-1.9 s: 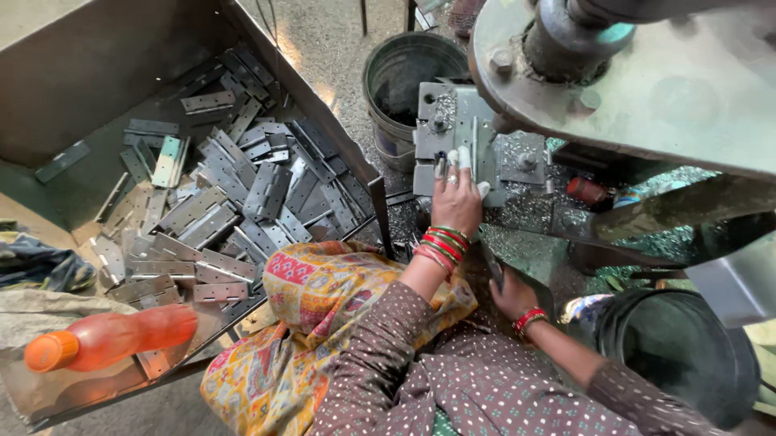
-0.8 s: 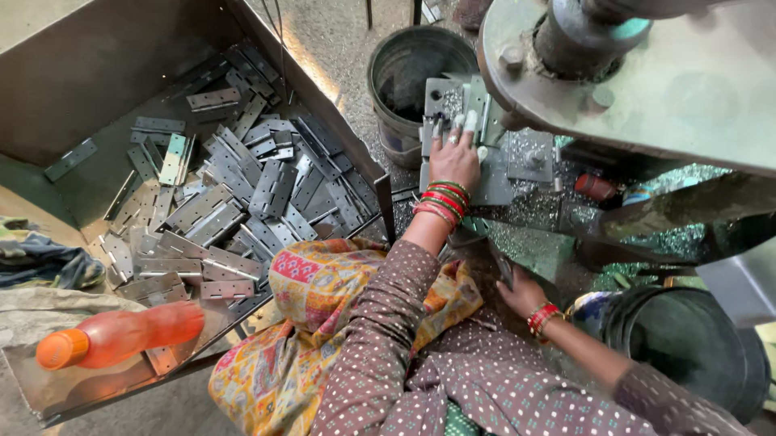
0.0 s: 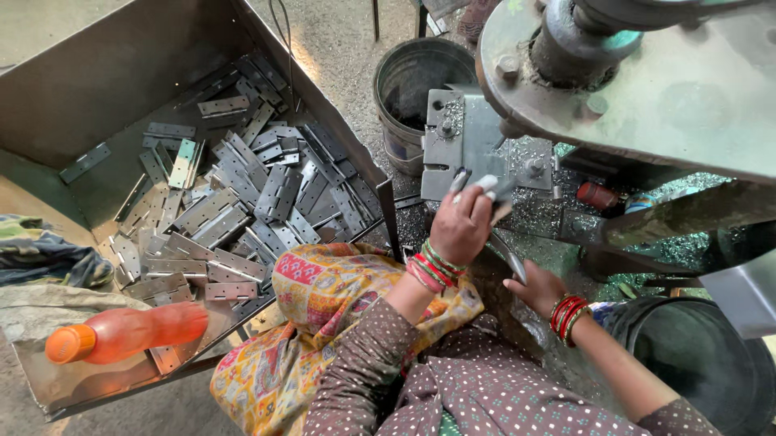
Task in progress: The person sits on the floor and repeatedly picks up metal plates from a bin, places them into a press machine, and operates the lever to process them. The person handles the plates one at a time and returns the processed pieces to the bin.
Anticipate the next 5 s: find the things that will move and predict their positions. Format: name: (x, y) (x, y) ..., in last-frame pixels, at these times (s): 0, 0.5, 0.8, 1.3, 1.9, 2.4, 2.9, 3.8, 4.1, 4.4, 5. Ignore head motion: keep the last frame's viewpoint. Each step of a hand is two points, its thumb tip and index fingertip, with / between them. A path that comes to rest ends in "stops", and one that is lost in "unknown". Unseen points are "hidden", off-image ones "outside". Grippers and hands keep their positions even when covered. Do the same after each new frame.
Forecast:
metal machine lever: (514, 264) (515, 263) (520, 265) (506, 277) (509, 277) (512, 271) (515, 275) (518, 271) (523, 275) (521, 274) (512, 266)
steel hinge plate: (498, 194) (455, 170) (487, 180) (493, 177) (482, 161) (485, 140) (489, 137) (480, 127) stops
steel hinge plate: hidden hidden hidden hidden hidden hidden hidden hidden (236, 177) (237, 172) (382, 150)
left hand: (490, 209)/(488, 204) (459, 200)/(431, 175) (499, 213)/(481, 193) (492, 213)/(478, 192) (477, 199)/(473, 187) (480, 188)/(476, 171) (481, 185)/(479, 175) (269, 185)/(260, 179) (268, 199)/(264, 188) (268, 198)/(267, 193) (383, 184)/(366, 178)

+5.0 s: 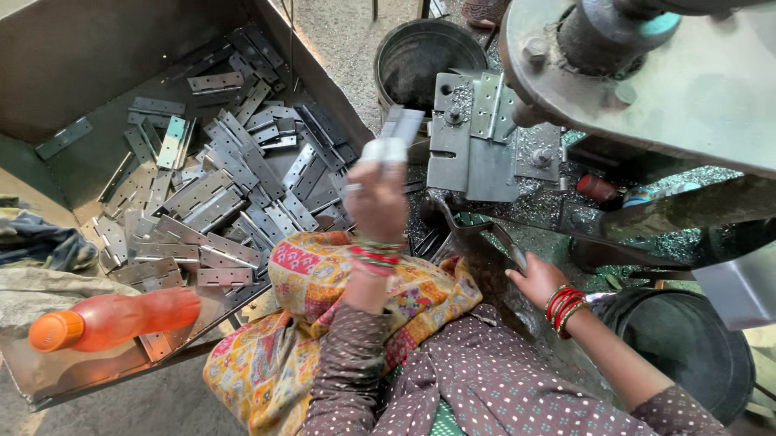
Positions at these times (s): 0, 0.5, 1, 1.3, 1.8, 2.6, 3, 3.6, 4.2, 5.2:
metal machine lever: (517, 256) (514, 255) (520, 260) (519, 257) (515, 256) (509, 266) (501, 265) (506, 261) (514, 259) (516, 259)
steel hinge plate: (399, 133) (466, 160) (495, 184) (497, 162) (494, 163) (498, 166) (493, 149) (501, 122) (496, 116) (506, 190)
left hand: (398, 168)/(381, 161) (497, 207)/(483, 181) (507, 220)/(487, 198) (498, 194)/(489, 173) (494, 199)/(484, 182) (498, 198)/(484, 184) (494, 183)/(482, 169) (492, 172)/(489, 159) (485, 151)/(483, 150) (502, 214)/(500, 208)
right hand: (509, 271)/(528, 265) (507, 273)/(529, 264) (509, 278)/(532, 265) (511, 276)/(530, 272) (508, 279)/(527, 274) (499, 279)/(516, 272) (494, 280)/(508, 263) (500, 278)/(520, 267) (509, 273)/(526, 267) (508, 274)/(526, 270)

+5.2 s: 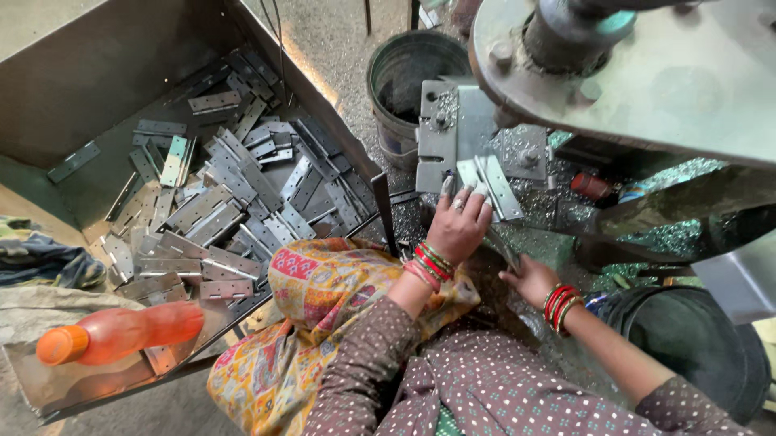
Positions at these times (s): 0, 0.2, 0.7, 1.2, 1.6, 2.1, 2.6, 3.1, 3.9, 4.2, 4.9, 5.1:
metal machine lever: (510, 258) (510, 258) (509, 259) (511, 257) (512, 257) (502, 270) (504, 267) (506, 265) (503, 268) (509, 271) (523, 267) (523, 269)
steel hinge plate: (490, 188) (494, 167) (458, 163) (476, 169) (482, 170) (482, 171) (480, 149) (484, 134) (486, 117) stops
left hand: (488, 212)/(485, 205) (504, 189)/(494, 187) (463, 190)/(439, 162) (481, 202)/(468, 198) (484, 193)/(475, 177) (482, 200)/(474, 187) (478, 186)/(472, 171) (480, 186)/(476, 177) (477, 161)/(473, 152) (447, 169)/(439, 149) (253, 195)/(225, 194) (239, 196)/(226, 193)
right hand: (503, 273)/(522, 269) (501, 276)/(519, 271) (501, 277)/(523, 269) (499, 275)/(521, 267) (503, 274)/(524, 267) (499, 285)/(514, 275) (499, 283)/(514, 271) (501, 279)/(519, 275) (498, 276)/(513, 268) (499, 278)/(513, 268) (505, 285)/(518, 281) (503, 289)/(517, 286)

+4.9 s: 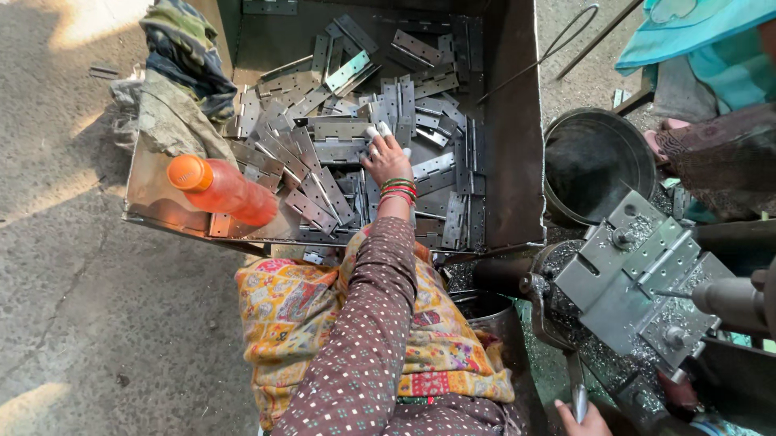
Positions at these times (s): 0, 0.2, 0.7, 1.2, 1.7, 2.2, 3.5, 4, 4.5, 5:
metal machine lever: (578, 394) (578, 395) (583, 385) (587, 374) (590, 379) (563, 378) (562, 382) (567, 380) stops
steel hinge plate: (662, 258) (662, 258) (662, 258) (662, 258) (677, 248) (685, 234) hidden hidden hidden hidden
steel hinge plate: hidden hidden (382, 131) (604, 289) (659, 321) (663, 305) (669, 298) (671, 287) (685, 277) (684, 265)
left hand: (403, 148)/(383, 130) (391, 140)/(383, 129) (378, 150)/(365, 136) (562, 308)/(569, 283) (629, 358)/(634, 325) (628, 335)/(629, 314) (633, 330)/(635, 305) (638, 325)/(635, 301) (642, 316)/(641, 294) (643, 299)/(643, 281)
right hand: (550, 395)/(563, 399) (546, 396)/(558, 402) (564, 394)/(575, 410) (570, 384)/(587, 397) (568, 389)/(590, 400) (551, 387)/(562, 385) (549, 389)/(564, 394) (551, 389)/(570, 395) stops

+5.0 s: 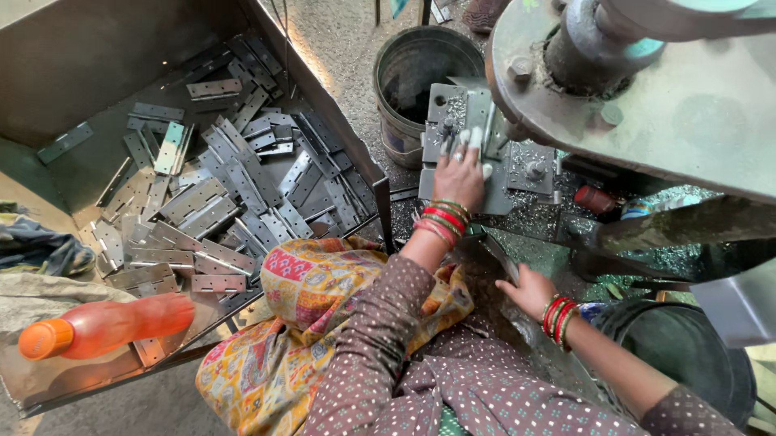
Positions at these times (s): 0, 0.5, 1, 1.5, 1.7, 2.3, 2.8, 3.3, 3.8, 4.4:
steel hinge plate: (487, 125) (490, 126) (502, 198) (466, 158) (478, 176) (491, 169) (487, 160) (493, 139) (496, 111) (492, 115)
left hand: (480, 171)/(475, 158) (480, 177)/(477, 171) (500, 223)/(498, 212) (451, 179)/(444, 156) (477, 208)/(461, 181) (491, 206)/(475, 186) (480, 195)/(470, 179) (485, 185)/(478, 172) (486, 167)/(482, 145) (251, 182)/(227, 178)
right hand: (501, 286)/(522, 283) (500, 286)/(517, 284) (497, 281)/(515, 279) (499, 281)/(521, 282) (501, 280)/(525, 273) (490, 288)/(505, 268) (487, 289)/(502, 270) (489, 288)/(506, 268) (491, 283)/(507, 265) (499, 284)/(519, 275)

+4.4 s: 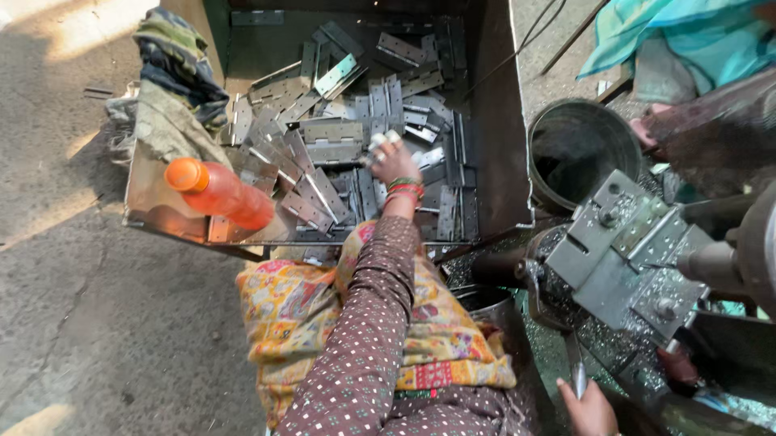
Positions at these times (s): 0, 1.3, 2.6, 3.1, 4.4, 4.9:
metal machine lever: (577, 371) (584, 362) (575, 363) (576, 365) (562, 361) (565, 358)
steel hinge plate: (650, 234) (650, 234) (667, 215) (667, 220) hidden hidden
steel hinge plate: hidden (594, 218) (648, 281) (647, 286) (657, 256) (668, 246)
left hand: (406, 149)/(390, 133) (574, 246)/(563, 213) (617, 312)/(621, 291) (623, 322)/(617, 302) (635, 285)/(632, 269) (632, 281)/(631, 269)

